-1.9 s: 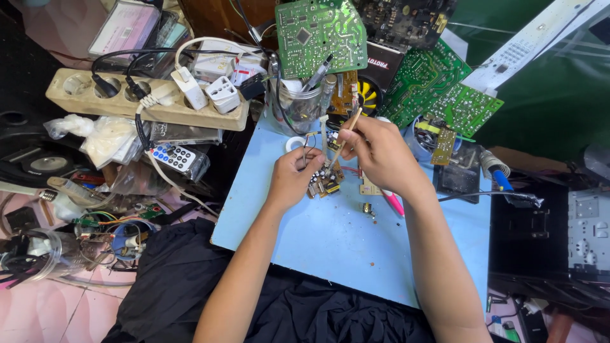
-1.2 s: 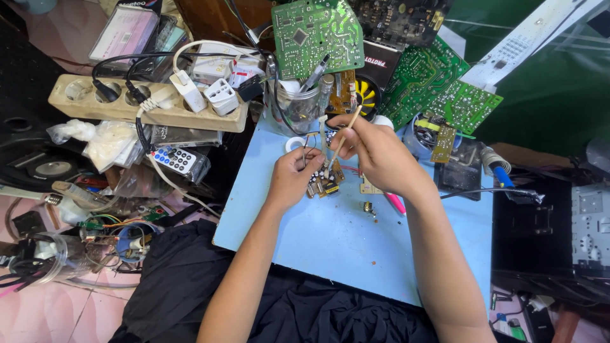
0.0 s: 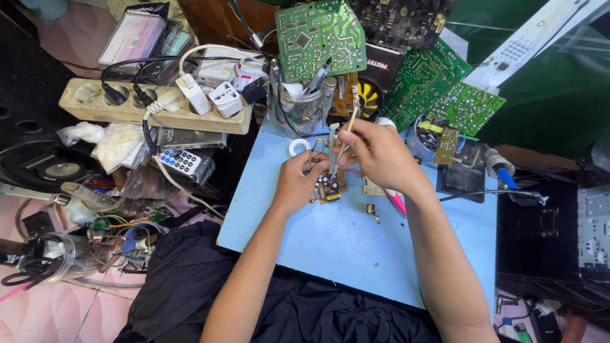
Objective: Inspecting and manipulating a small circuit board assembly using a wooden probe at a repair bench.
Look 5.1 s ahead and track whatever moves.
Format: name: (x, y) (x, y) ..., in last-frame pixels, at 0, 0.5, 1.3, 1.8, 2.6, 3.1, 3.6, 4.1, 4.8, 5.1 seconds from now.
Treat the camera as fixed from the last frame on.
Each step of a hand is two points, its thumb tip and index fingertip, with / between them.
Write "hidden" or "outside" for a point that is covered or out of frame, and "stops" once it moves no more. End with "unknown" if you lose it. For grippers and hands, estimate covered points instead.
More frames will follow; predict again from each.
small brush with wooden handle: (345, 141) (350, 129) (361, 138) (359, 154) (357, 155) (352, 149) (363, 148) (336, 184) (344, 183) (353, 190)
small brown circuit board with yellow transformer and wires: (329, 187) (330, 188) (329, 185) (330, 185) (330, 186) (329, 184) (315, 168) (306, 167) stops
small black component with wire leads: (308, 166) (310, 166) (308, 165) (307, 168) (308, 168) (311, 166) (289, 153) (282, 149) stops
left hand: (328, 162)/(329, 161) (329, 165)/(330, 164) (328, 160)/(328, 160) (332, 165)/(333, 159) (332, 168)/(329, 160) (336, 167)/(330, 160) (307, 149)/(303, 139) (299, 144)/(295, 136) stops
right hand: (342, 133)/(336, 148) (341, 120)/(345, 131) (352, 134)/(351, 139) (341, 153)/(338, 153) (336, 154)/(332, 152) (338, 151)/(334, 154) (349, 153)/(345, 150) (324, 190)/(317, 182) (325, 210)/(327, 202) (332, 208)/(334, 206)

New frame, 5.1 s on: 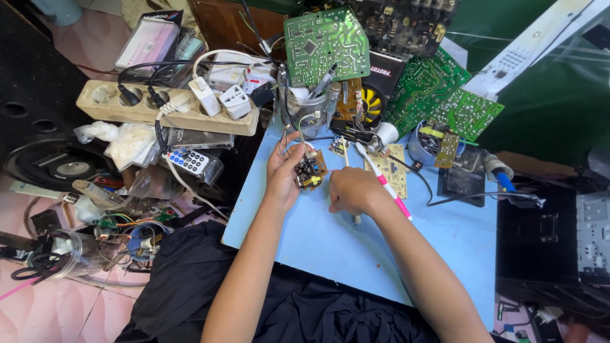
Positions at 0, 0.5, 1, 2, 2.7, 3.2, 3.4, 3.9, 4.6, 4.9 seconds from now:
right hand: (335, 208)/(337, 206) (339, 204)/(342, 198) (338, 214)/(339, 212) (349, 182)/(345, 177) (342, 180)/(334, 172) (342, 176)/(339, 168) stops

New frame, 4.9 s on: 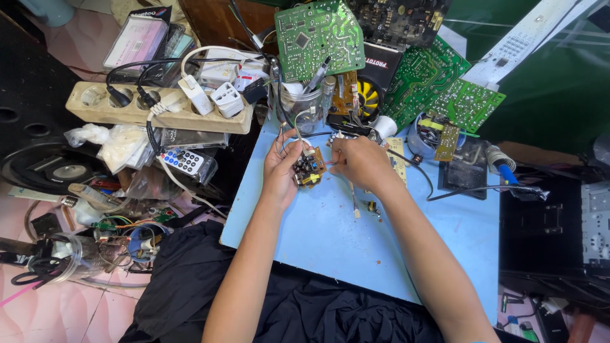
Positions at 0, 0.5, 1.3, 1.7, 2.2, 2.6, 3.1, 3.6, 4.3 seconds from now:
small brown circuit board with yellow transformer and wires: (309, 168) (309, 168) (309, 168) (309, 167) (309, 169) (309, 169) (310, 170) (326, 177) (324, 176)
small black component with wire leads: (283, 151) (283, 150) (284, 151) (284, 150) (284, 151) (284, 151) (284, 150) (305, 163) hidden
left hand: (300, 144)/(295, 132) (300, 144)/(295, 132) (301, 144)/(296, 132) (301, 145)/(296, 132) (302, 145)/(296, 132) (301, 144)/(296, 131) (305, 146)/(299, 134) (326, 157)/(319, 145) (333, 159)/(334, 155)
right hand: (338, 171)/(336, 162) (334, 175)/(331, 171) (337, 173)/(334, 167) (335, 173)/(332, 170) (336, 173)/(332, 172) (335, 182)/(333, 182) (341, 171)/(338, 173) (353, 158)/(343, 153) (350, 157)/(342, 152)

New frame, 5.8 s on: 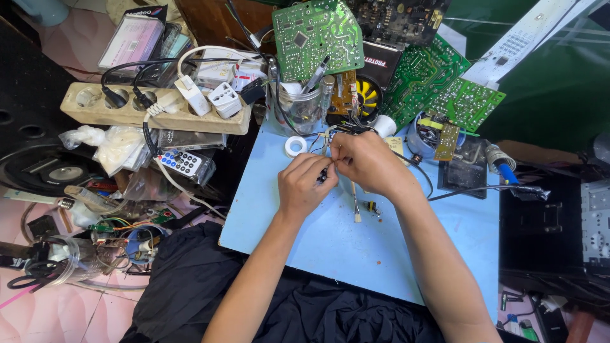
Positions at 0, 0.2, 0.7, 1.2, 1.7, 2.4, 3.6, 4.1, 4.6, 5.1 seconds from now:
left hand: (330, 162)/(332, 161) (330, 161)/(333, 160) (328, 158)/(332, 157) (329, 156)/(331, 152) (330, 159)/(331, 158) (328, 160)/(332, 156) (329, 159)/(330, 162) (329, 160)/(329, 163) (329, 158)/(328, 149) (325, 156)/(327, 150)
right hand: (341, 164)/(339, 159) (343, 164)/(341, 160) (342, 163)/(343, 159) (337, 158)/(340, 153) (338, 161)/(338, 154) (343, 160)/(342, 152) (340, 164)/(337, 154) (337, 162)/(334, 155) (337, 153)/(332, 147) (332, 151)/(326, 143)

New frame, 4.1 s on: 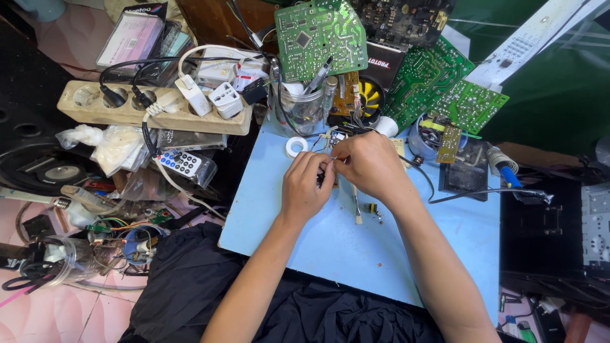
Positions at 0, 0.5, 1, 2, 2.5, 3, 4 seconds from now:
left hand: (331, 162)/(331, 164) (331, 159)/(330, 150) (327, 157)/(329, 151) (330, 157)/(329, 157) (313, 153)/(321, 148) (321, 154)/(327, 146) (323, 158)/(326, 155)
right hand: (339, 163)/(335, 156) (338, 154)/(333, 149) (333, 152)/(328, 144) (339, 155)/(333, 146) (332, 156)/(327, 148) (336, 151)/(333, 139) (335, 149)/(328, 144)

